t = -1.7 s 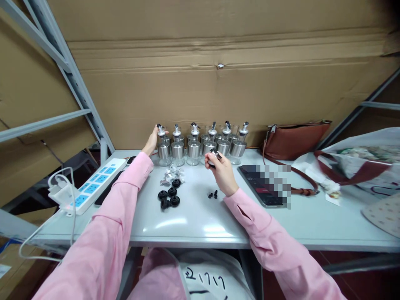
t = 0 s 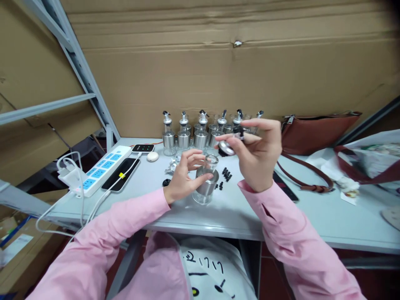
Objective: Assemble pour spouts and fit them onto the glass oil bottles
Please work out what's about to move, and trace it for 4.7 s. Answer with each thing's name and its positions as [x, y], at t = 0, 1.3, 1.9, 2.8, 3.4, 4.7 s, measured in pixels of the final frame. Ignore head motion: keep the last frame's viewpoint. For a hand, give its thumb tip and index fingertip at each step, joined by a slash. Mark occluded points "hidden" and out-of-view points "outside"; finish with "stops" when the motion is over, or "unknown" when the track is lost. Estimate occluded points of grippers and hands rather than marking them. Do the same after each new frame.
silver pour spout with black lever: [229, 144] [211, 159] [171, 115] [168, 114] stops
glass oil bottle with steel sleeve: [206, 181] [205, 185] [184, 152] [169, 136] hidden hidden
silver pour spout body: hidden hidden hidden hidden [172, 159] [191, 166]
left hand: [212, 178]/[200, 156] [211, 179]/[207, 157] [185, 144]/[169, 126] [171, 131]/[167, 121] [175, 158]/[173, 157] [192, 161]/[193, 160]
right hand: [228, 140]/[240, 130] [209, 153]/[207, 145] [233, 145]/[227, 135] [231, 140]/[224, 140] [230, 142]/[223, 141] [196, 170]/[192, 167]

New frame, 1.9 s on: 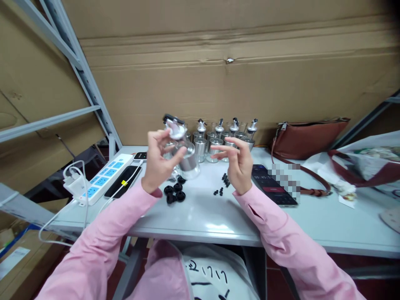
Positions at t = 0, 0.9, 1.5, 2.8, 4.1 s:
silver pour spout with black lever: [175, 127] [169, 122] stops
glass oil bottle with steel sleeve: [186, 157] [171, 142] hidden hidden hidden
silver pour spout body: hidden hidden [174, 165] [192, 171] [200, 177]
left hand: [187, 151]/[171, 134] [172, 138]/[168, 128] [176, 163]/[175, 162] [193, 167]/[194, 166] [203, 192]/[195, 181]
right hand: [231, 150]/[225, 141] [229, 146]/[223, 145] [229, 147]/[222, 147] [197, 175]/[194, 172] [206, 173]/[206, 173]

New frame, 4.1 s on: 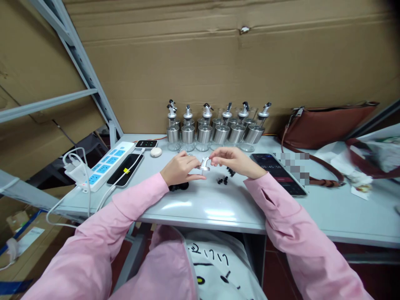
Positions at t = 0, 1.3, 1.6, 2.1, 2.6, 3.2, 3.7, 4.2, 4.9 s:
silver pour spout body: [204, 165] [205, 166] [205, 166] [206, 166] [206, 165] [207, 166] [207, 166] [206, 165] [212, 158]
left hand: [207, 180]/[198, 170] [208, 182]/[199, 169] [208, 182]/[200, 169] [208, 182]/[201, 169] [208, 181]/[202, 167] [208, 183]/[202, 169] [208, 183]/[203, 169] [208, 182]/[203, 167] [185, 163]/[190, 163]
right hand: [211, 161]/[211, 161] [215, 154]/[213, 155] [213, 155]/[211, 157] [212, 154]/[209, 156] [212, 157]/[205, 157] [212, 159]/[207, 159] [212, 160]/[207, 159] [210, 163]/[204, 159] [213, 156]/[210, 154]

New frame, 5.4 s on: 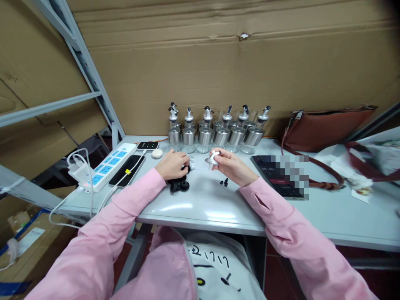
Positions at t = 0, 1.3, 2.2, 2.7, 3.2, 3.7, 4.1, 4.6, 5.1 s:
round black stopper: [186, 169] [186, 168] [197, 161] [199, 162] [203, 160] [204, 163] [205, 164] stops
left hand: [187, 167]/[186, 167] [185, 168]/[184, 168] [190, 163]/[190, 165] [192, 161]/[191, 165] [195, 163]/[204, 161] [203, 171]/[202, 167] [201, 169]/[203, 167] stops
right hand: [213, 157]/[212, 156] [214, 158]/[212, 156] [210, 165]/[204, 161] [208, 165]/[205, 161] [215, 156]/[211, 157] [216, 155]/[214, 156] [217, 154]/[214, 155] [216, 155]/[213, 156] [216, 151]/[217, 151]

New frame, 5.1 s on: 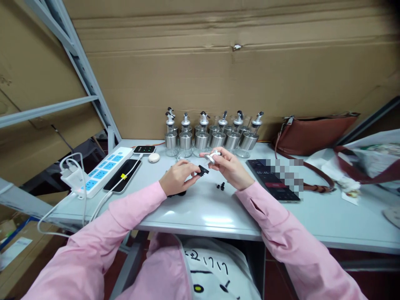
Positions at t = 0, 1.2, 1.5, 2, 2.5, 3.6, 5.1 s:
silver pour spout body: [212, 157] [207, 165] [206, 166] [204, 169] [201, 165] [199, 167] [196, 172]
left hand: [199, 176]/[201, 174] [195, 174]/[204, 164] [195, 172]/[203, 165] [194, 174]/[201, 167] [196, 174]/[203, 162] [196, 175]/[191, 176] [196, 181]/[188, 181]
right hand: [213, 155]/[214, 155] [206, 164]/[209, 162] [205, 164]/[209, 163] [203, 167]/[208, 166] [206, 163]/[208, 159] [201, 176]/[199, 165] [202, 180]/[200, 173]

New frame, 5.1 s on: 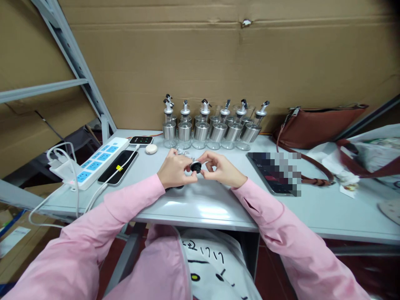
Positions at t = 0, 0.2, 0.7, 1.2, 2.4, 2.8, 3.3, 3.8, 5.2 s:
silver pour spout body: [196, 164] [196, 164] [198, 165] [202, 155] [198, 157] [196, 156] [195, 158] [195, 157] [199, 167]
round black stopper: [196, 167] [196, 168] [198, 170] [202, 162] [196, 165] [189, 157] [190, 160] [188, 158] [192, 170]
black spout lever: hidden hidden hidden hidden [228, 166] [208, 163] [205, 167] [201, 163] [205, 164]
left hand: [194, 173]/[187, 173] [195, 173]/[187, 174] [195, 175]/[188, 175] [201, 169]/[202, 158] [196, 169]/[202, 163] [189, 165]/[201, 161] [200, 170]/[202, 167] [199, 168]/[199, 164] [202, 173]/[198, 168]
right hand: [202, 173]/[199, 166] [201, 173]/[200, 166] [202, 175]/[204, 168] [206, 165]/[213, 160] [225, 163]/[225, 164] [212, 160]/[211, 163] [208, 163]/[206, 165] [205, 162]/[207, 158] [207, 164]/[205, 159]

